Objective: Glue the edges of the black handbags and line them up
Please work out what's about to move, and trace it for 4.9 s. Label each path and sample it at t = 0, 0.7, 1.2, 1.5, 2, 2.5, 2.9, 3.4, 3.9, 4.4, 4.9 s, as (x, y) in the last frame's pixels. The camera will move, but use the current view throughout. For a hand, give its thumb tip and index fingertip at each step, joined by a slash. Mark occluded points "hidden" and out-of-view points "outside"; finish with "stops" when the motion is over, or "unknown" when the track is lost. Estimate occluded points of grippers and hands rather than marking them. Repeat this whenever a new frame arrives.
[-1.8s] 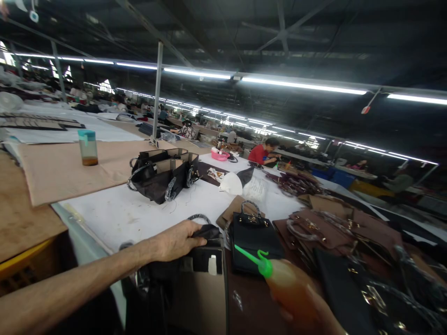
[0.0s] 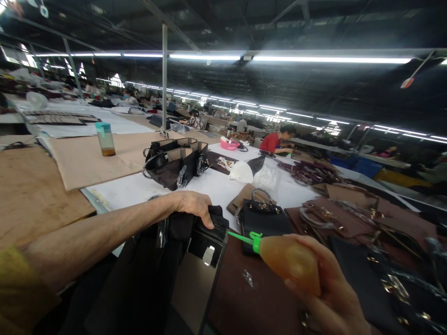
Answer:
black handbag with tan side panels: (171, 272) (193, 234) (193, 238) (193, 241) (193, 244) (193, 245) (193, 247) (192, 246) (192, 248) (191, 251) (200, 231)
amber glue bottle with green nozzle: (286, 260) (296, 241) (280, 233) (283, 233) (285, 240) (278, 244) (275, 251) (275, 254) (267, 271) (259, 282) (269, 276)
left hand: (212, 229)/(211, 225) (224, 207)/(223, 205) (223, 210)/(223, 207) (224, 212)/(224, 210) (223, 213)/(222, 211) (223, 215)/(222, 212) (223, 217)/(224, 213) (223, 218)/(223, 214) (224, 219)/(222, 214) (222, 223)/(222, 218) (222, 205)/(219, 204)
right hand: (289, 275)/(296, 241) (295, 251)/(307, 225) (283, 240)/(291, 219) (284, 240)/(293, 220) (286, 245)/(295, 225) (279, 256)/(288, 230) (276, 262)/(284, 236) (277, 264)/(286, 237) (269, 283)/(277, 253) (262, 295)/(268, 263) (276, 281)/(277, 257)

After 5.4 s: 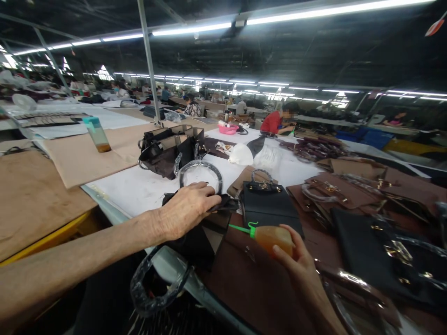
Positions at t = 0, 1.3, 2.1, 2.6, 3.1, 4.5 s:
black handbag with tan side panels: (193, 233) (194, 235) (190, 244) (190, 248) stops
amber glue bottle with green nozzle: (272, 240) (260, 235) (260, 242) (258, 247) (258, 262) (260, 282)
left hand: (218, 209)/(212, 209) (207, 215)/(211, 220) (187, 236)/(206, 236) (183, 238)/(206, 234) (184, 239)/(204, 236) (196, 234)/(207, 233)
right hand: (277, 242)/(281, 226) (259, 241)/(266, 222) (263, 242)/(268, 230) (261, 248)/(264, 233) (261, 264)/(263, 244) (263, 279)/(262, 264)

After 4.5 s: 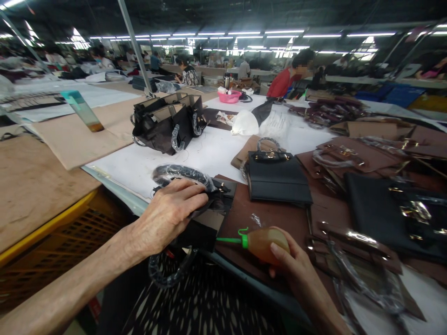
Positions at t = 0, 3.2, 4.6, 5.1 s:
black handbag with tan side panels: (196, 220) (209, 192) (206, 204) (203, 205)
amber glue bottle with green nozzle: (267, 245) (280, 141) (259, 144) (255, 150)
left hand: (198, 206)/(210, 204) (151, 211)/(158, 218) (200, 179)/(195, 166) unknown
right hand: (271, 242)/(269, 229) (302, 130)/(267, 137) (285, 131)/(245, 144) (279, 137)/(242, 148)

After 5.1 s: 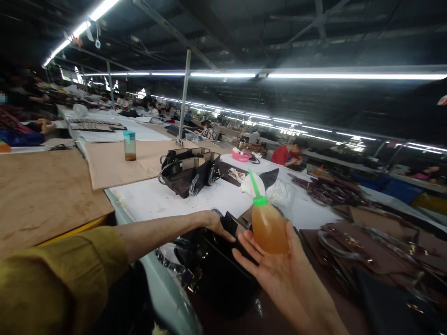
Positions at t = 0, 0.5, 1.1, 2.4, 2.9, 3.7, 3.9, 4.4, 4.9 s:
black handbag with tan side panels: (220, 265) (220, 258) (232, 247) (155, 312) (154, 312) (155, 310) (154, 309) (166, 301) (170, 294)
amber glue bottle with green nozzle: (268, 226) (273, 228) (296, 242) (299, 302) (295, 303) (295, 305) (293, 304) (293, 306) (289, 318)
right hand: (287, 221)/(259, 221) (292, 225)/(263, 224) (318, 239)/(290, 235) (302, 312)/(311, 278) (301, 320)/(305, 282) (299, 322)/(306, 285) (296, 317)/(304, 282) (296, 313)/(303, 280) (291, 328)/(298, 290)

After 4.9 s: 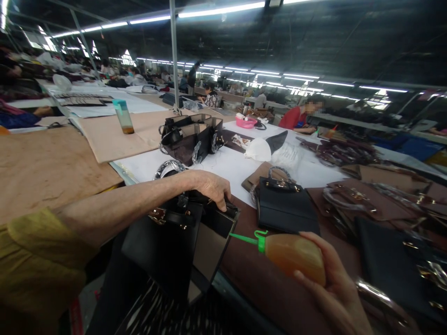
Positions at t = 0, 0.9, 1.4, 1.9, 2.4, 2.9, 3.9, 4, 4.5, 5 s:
black handbag with tan side panels: (182, 242) (185, 235) (211, 208) (209, 202) (205, 202) (202, 203) (195, 211) (195, 211) (191, 216) (188, 217)
amber glue bottle with green nozzle: (293, 256) (280, 278) (292, 249) (293, 236) (271, 244) (265, 249) (263, 258) (263, 258) (259, 262) (259, 266)
left hand: (223, 210)/(226, 209) (223, 208)/(224, 207) (239, 190)/(236, 190) (236, 194)/(236, 193) (233, 197)/(236, 197) (228, 209)/(232, 205) (211, 231)/(224, 226) (210, 234)/(224, 228) (200, 243)/(219, 233) (198, 248)/(219, 236)
right hand: (294, 263)/(302, 236) (283, 289)/(289, 255) (296, 255)/(302, 235) (296, 241)/(307, 224) (272, 252)/(282, 232) (265, 255)/(273, 235) (266, 260)/(271, 244) (266, 261)/(271, 245) (263, 263)/(268, 248) (263, 263)/(264, 251)

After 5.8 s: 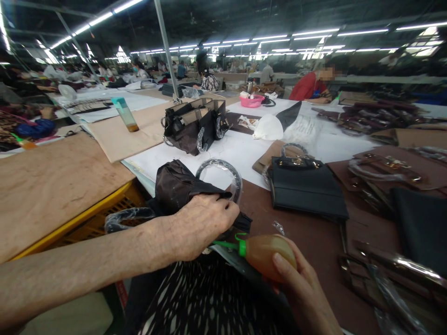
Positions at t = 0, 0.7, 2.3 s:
amber glue bottle with green nozzle: (268, 256) (265, 266) (273, 272)
left hand: (209, 232)/(228, 222) (215, 226)/(223, 222) (217, 222)/(223, 219)
right hand: (276, 252)/(269, 239) (271, 261)/(269, 242) (276, 271)/(284, 250)

